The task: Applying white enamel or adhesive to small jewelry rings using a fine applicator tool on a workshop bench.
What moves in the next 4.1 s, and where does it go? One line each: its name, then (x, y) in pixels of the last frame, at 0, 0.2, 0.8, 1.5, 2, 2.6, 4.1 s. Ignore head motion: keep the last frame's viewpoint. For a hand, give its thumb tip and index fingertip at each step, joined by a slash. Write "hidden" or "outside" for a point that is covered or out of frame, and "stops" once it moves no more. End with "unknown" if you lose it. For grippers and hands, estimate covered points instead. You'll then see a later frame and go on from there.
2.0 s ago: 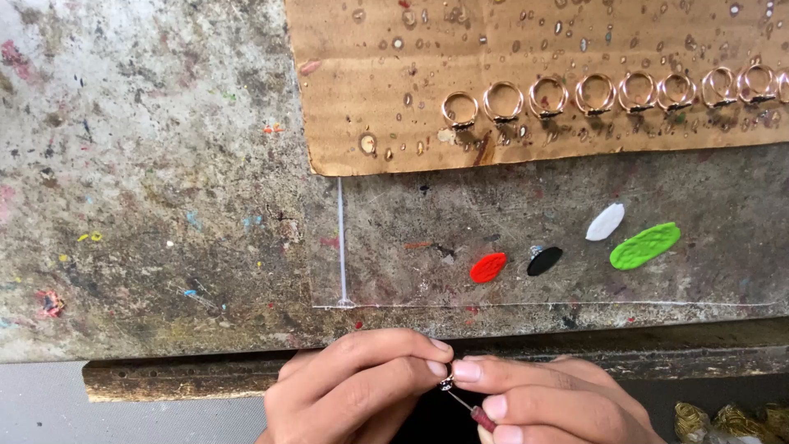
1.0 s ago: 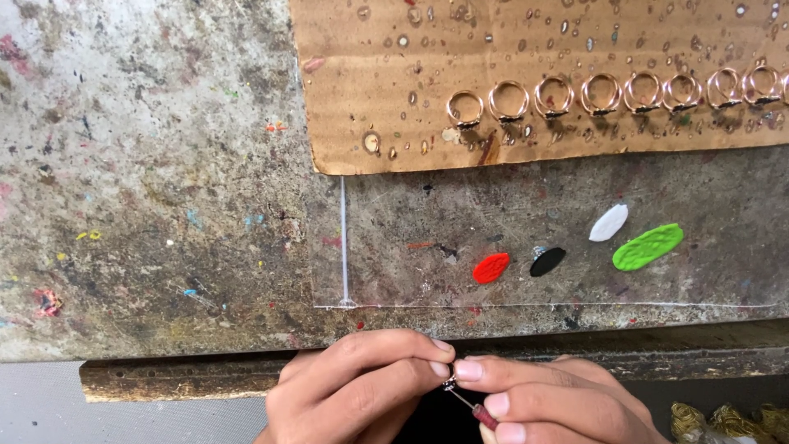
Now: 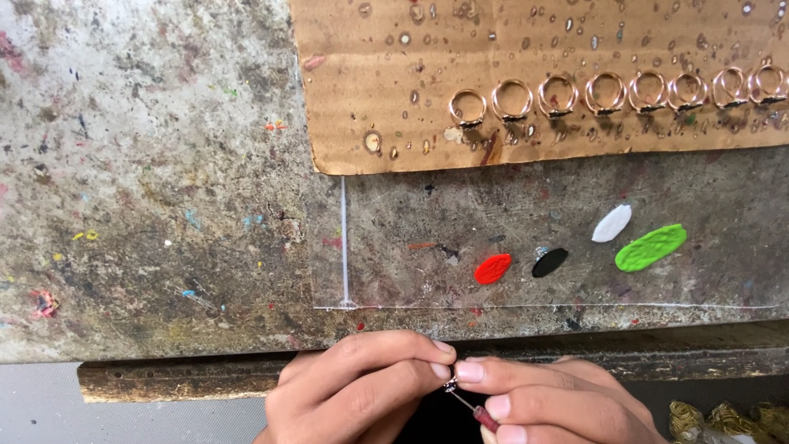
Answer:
rose-gold ring with decorated face: (451, 384) (452, 384) (452, 382) (453, 383) (452, 384) (459, 407) outside
red needle applicator tool: (485, 418) (485, 418) (485, 417) (486, 419) (491, 421) (555, 427) outside
left hand: (429, 369)/(449, 375) (428, 370)/(451, 377) (429, 370)/(450, 376) (429, 370)/(450, 376) (430, 373)/(450, 376) (439, 414)/(447, 398) outside
right hand: (479, 431)/(500, 427) (481, 434)/(500, 426) (479, 430)/(501, 426) (481, 438)/(501, 427) outside/(504, 436) (481, 412)/(503, 408) outside

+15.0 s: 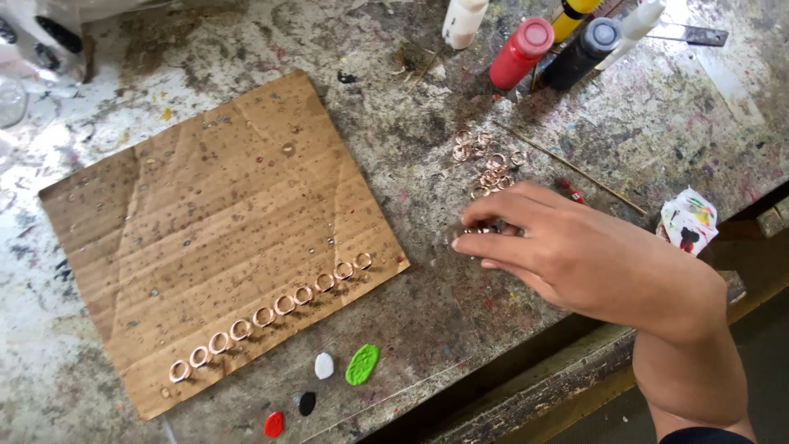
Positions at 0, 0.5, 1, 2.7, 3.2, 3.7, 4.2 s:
small bunch of rose-gold rings: (476, 231) (496, 252) (519, 229) outside stops
small bunch of rose-gold rings: hidden hidden (501, 276) (501, 276) (493, 280) (482, 292) outside
right hand: (505, 266)/(454, 245) (504, 272)/(487, 248) (529, 236)/(523, 223) (506, 289)/(465, 249) (510, 300)/(493, 280) (495, 304)/(484, 294) outside

